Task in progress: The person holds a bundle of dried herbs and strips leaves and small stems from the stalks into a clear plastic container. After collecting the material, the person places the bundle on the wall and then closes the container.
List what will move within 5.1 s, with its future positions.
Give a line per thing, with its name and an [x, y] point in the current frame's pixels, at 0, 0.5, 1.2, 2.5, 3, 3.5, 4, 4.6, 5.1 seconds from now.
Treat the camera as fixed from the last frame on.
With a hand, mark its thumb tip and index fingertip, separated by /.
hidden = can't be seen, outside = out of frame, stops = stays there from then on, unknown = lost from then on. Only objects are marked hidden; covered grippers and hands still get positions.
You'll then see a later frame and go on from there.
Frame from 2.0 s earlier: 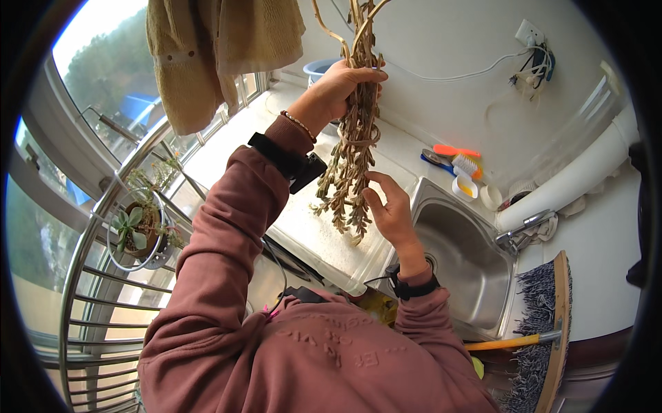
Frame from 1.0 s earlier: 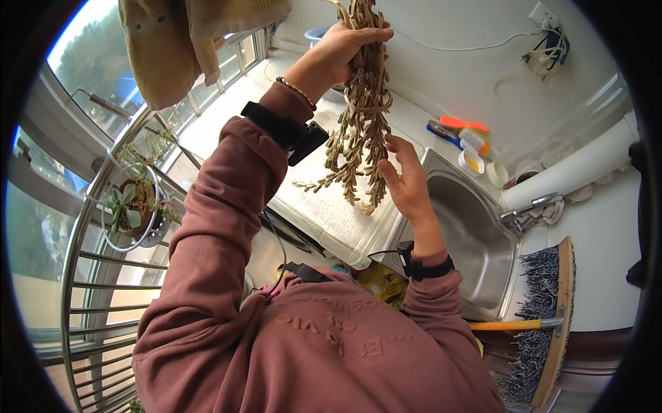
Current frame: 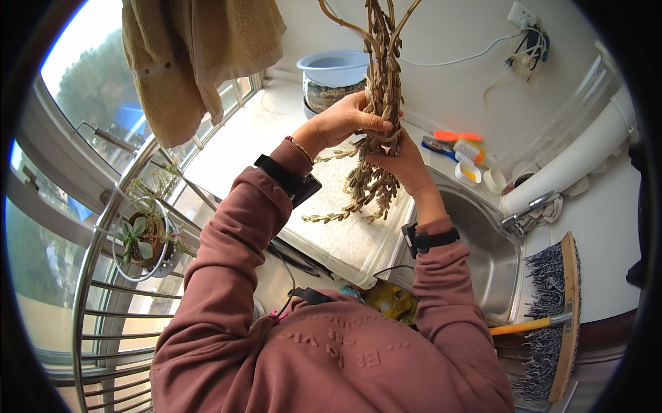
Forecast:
bundle of dried herb stalks: [382, 119] [376, 120] [372, 125] [383, 131] [377, 128] [365, 131] [363, 122] [362, 122] [359, 127]
left hand: [388, 125]/[394, 107] [392, 112]/[388, 102] [388, 109]/[384, 99] [392, 119]/[390, 103] [384, 123]/[384, 108] [373, 121]/[372, 113] [370, 101]/[371, 95] [364, 107]/[367, 100] [358, 123]/[367, 116]
right hand: [368, 156]/[380, 127] [365, 186]/[369, 163] [361, 183]/[364, 162] [377, 174]/[403, 144] [377, 176]/[399, 146] [378, 175]/[391, 145] [372, 168]/[397, 141] [364, 181]/[380, 151] [377, 168]/[377, 155]

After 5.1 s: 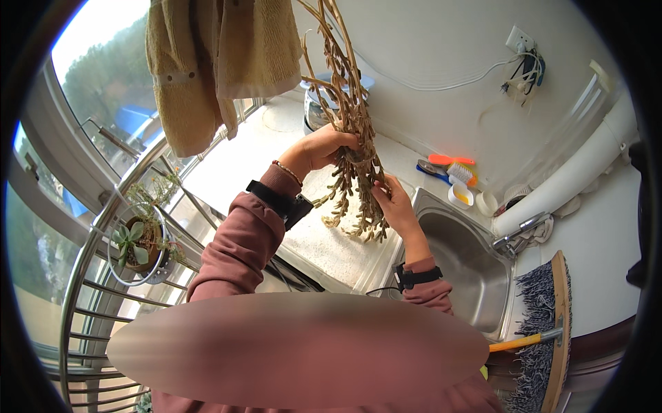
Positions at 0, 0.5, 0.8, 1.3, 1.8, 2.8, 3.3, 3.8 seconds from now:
bundle of dried herb stalks: [358, 150] [378, 137] [387, 135] [364, 135] [368, 144] [361, 141] [341, 121] [329, 122]
left hand: [357, 145]/[366, 139] [389, 152]/[392, 121] [383, 155]/[382, 109] [382, 145]/[384, 124] [379, 134]/[380, 116] [368, 161]/[372, 141] [356, 141]/[354, 125] [343, 137]/[339, 123]
right hand: [372, 190]/[374, 177] [373, 144]/[413, 115] [373, 131]/[386, 117] [351, 141]/[381, 93] [355, 163]/[406, 128] [360, 151]/[365, 126] [359, 199]/[361, 199] [367, 190]/[373, 171]

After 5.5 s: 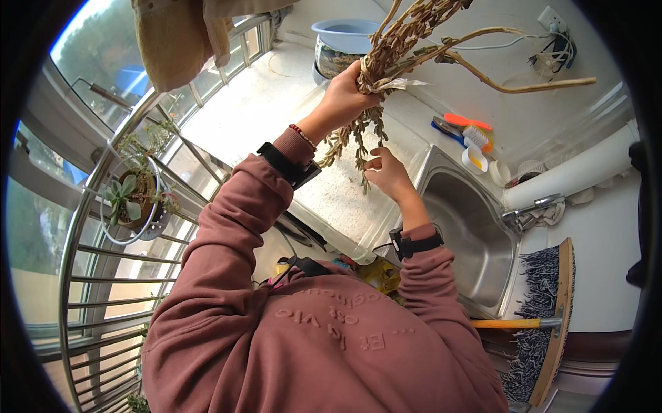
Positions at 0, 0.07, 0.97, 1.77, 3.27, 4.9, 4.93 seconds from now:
bundle of dried herb stalks: [379, 81] [379, 80] [355, 60] [354, 61] [383, 94] [400, 91] [398, 89]
left hand: [378, 98]/[379, 64] [378, 98]/[379, 64] [370, 75]/[360, 54] [370, 76]/[363, 57] [382, 115]/[393, 90] [364, 141]/[372, 119] [366, 145]/[375, 123]
right hand: [366, 171]/[373, 156] [367, 172]/[373, 157] [343, 170]/[339, 152] [326, 188]/[324, 173] [358, 139]/[375, 99] [383, 111]/[407, 92] [382, 111]/[407, 91]

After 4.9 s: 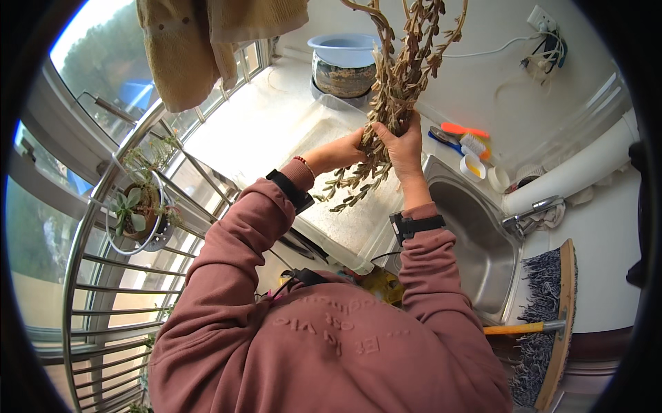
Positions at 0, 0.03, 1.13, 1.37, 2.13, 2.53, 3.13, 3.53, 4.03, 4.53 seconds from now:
bundle of dried herb stalks: [393, 103] [391, 101] [413, 95] [408, 93] [380, 86] [378, 88] [367, 83] [363, 70] [357, 67] [357, 64]
left hand: [361, 153]/[368, 132] [363, 158]/[371, 136] [360, 168]/[350, 156] [369, 165]/[358, 117] [375, 149]/[377, 125] [372, 145]/[376, 125] [368, 142]/[373, 128] [369, 127]/[372, 118] [365, 120]/[367, 112] [363, 111]/[373, 110]
right hand: [376, 123]/[400, 103] [376, 124]/[399, 103] [393, 121]/[411, 104] [386, 125]/[411, 103] [413, 132]/[404, 123] [399, 137]/[378, 125] [390, 147]/[375, 134] [391, 172]/[388, 151] [355, 184]/[365, 167] [385, 179]/[377, 157]

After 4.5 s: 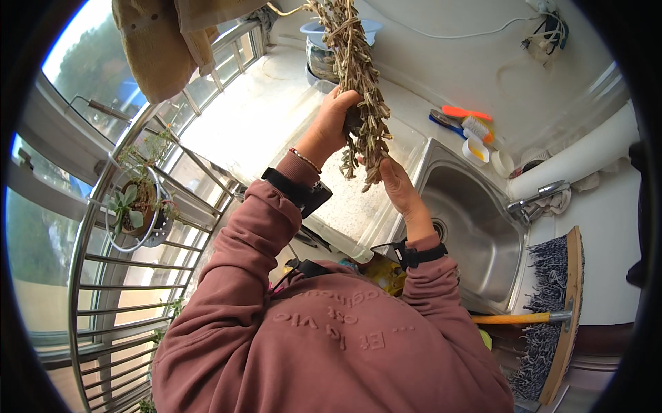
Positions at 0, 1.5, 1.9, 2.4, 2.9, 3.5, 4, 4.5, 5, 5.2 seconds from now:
bundle of dried herb stalks: [349, 46] [364, 72] [358, 65] [389, 70] [385, 65] [404, 65] [393, 67] [383, 67] [370, 84] [367, 82]
left hand: [357, 94]/[368, 92] [366, 105]/[370, 98] [360, 105]/[361, 98] [371, 117]/[384, 110] [358, 96]/[379, 103] [349, 93]/[371, 101] [352, 98]/[377, 108] [356, 101]/[369, 106] [371, 126]/[366, 108] [370, 120]/[365, 108]
right hand: [383, 163]/[375, 141] [355, 175]/[370, 142] [368, 194]/[375, 148] [382, 138]/[387, 123] [382, 134]/[386, 124] [383, 128]/[386, 119] [378, 132]/[379, 119] [377, 134]/[376, 122] [391, 136]/[401, 118] [395, 142]/[396, 122]

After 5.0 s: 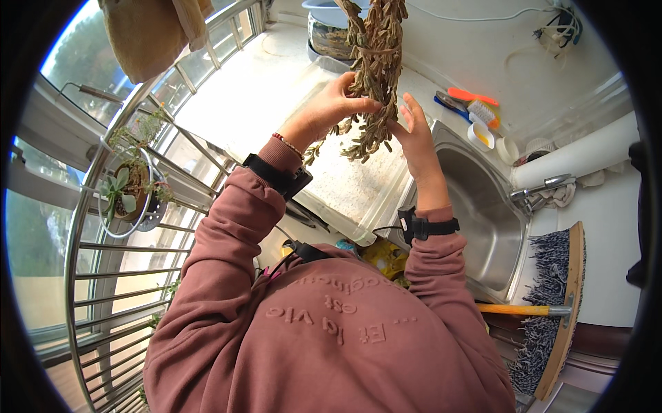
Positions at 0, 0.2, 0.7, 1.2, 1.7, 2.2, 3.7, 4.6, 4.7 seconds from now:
bundle of dried herb stalks: [376, 60] [373, 57] [377, 57] [378, 58] [380, 60] [390, 61] [424, 82] [385, 78] [391, 78]
left hand: [377, 103]/[371, 84] [375, 97]/[370, 84] [378, 97]/[369, 83] [378, 98]/[370, 85] [380, 98]/[378, 93] [385, 101]/[381, 92] [388, 119]/[391, 97] [388, 102]/[378, 82] [388, 103]/[382, 82]
right hand: [397, 115]/[407, 97] [402, 120]/[403, 101] [395, 121]/[388, 100] [396, 124]/[387, 100] [392, 123]/[388, 96] [402, 119]/[401, 93] [408, 109]/[417, 95] [392, 111]/[393, 96] [394, 111]/[397, 97]

